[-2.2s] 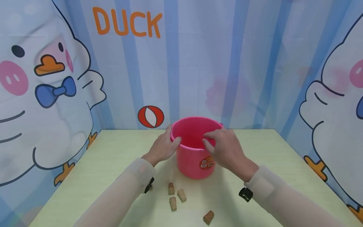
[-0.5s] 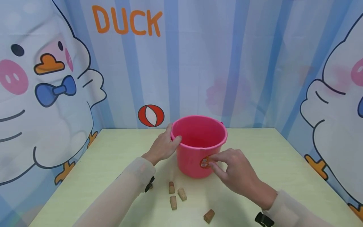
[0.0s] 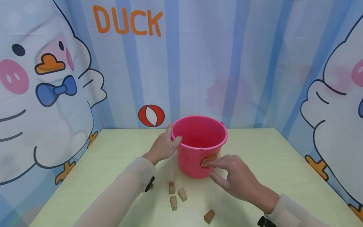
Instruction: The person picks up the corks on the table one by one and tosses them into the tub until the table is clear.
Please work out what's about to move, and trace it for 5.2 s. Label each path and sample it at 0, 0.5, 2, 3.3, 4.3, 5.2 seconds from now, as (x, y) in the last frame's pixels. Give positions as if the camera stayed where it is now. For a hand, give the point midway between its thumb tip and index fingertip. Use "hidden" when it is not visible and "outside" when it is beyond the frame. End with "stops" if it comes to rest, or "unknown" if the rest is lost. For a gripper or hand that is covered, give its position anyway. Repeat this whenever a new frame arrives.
brown cork: (209, 216) (209, 216) (209, 216) (209, 216) (209, 200) (208, 184)
right hand: (204, 166) (204, 173) (204, 200) (206, 211) (204, 198) (202, 182)

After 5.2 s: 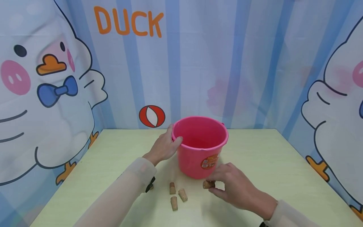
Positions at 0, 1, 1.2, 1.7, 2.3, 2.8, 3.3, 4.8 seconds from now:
brown cork: (209, 184) (209, 168) (209, 164) (209, 158) (210, 145) (208, 139) (208, 137) hidden
right hand: (203, 183) (204, 168) (204, 165) (204, 158) (205, 148) (204, 143) (203, 140) (209, 131)

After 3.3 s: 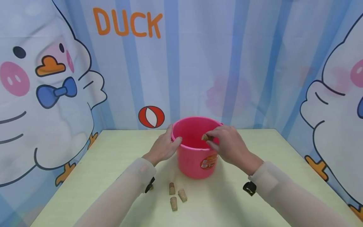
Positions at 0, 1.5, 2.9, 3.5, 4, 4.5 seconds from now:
right hand: (203, 140) (208, 132) (217, 123) stops

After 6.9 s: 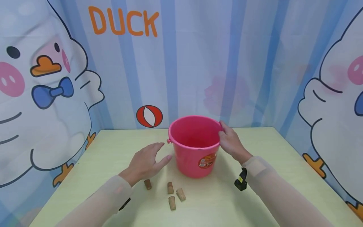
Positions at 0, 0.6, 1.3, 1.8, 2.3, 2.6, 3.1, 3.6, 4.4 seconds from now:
brown cork: (148, 184) (148, 184) (148, 184) (148, 184) (148, 184) (149, 184) (150, 183) (151, 179) (159, 169)
left hand: (168, 148) (162, 156) (157, 169) (152, 178) (151, 179) (151, 179) (151, 180) (153, 177) (162, 168)

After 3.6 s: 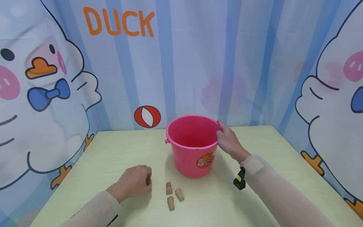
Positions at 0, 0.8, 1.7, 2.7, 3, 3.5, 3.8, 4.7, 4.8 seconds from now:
brown cork: (149, 180) (157, 169) (166, 157) (175, 141) (177, 137) (182, 136) (182, 136) hidden hidden
left hand: (152, 177) (161, 169) (169, 157) (177, 143) (179, 140) (182, 138) (182, 137) (178, 136) (177, 137)

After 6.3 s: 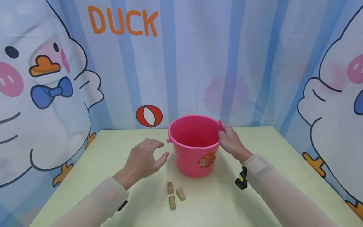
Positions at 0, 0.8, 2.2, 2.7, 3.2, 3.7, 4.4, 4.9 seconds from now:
cork with a dark end: (170, 187) (170, 187) (170, 187) (170, 187) (170, 187) (171, 187) (171, 185) (172, 180)
left hand: (168, 147) (169, 158) (173, 174) (173, 178) (173, 180) (172, 181) (173, 179) (175, 176)

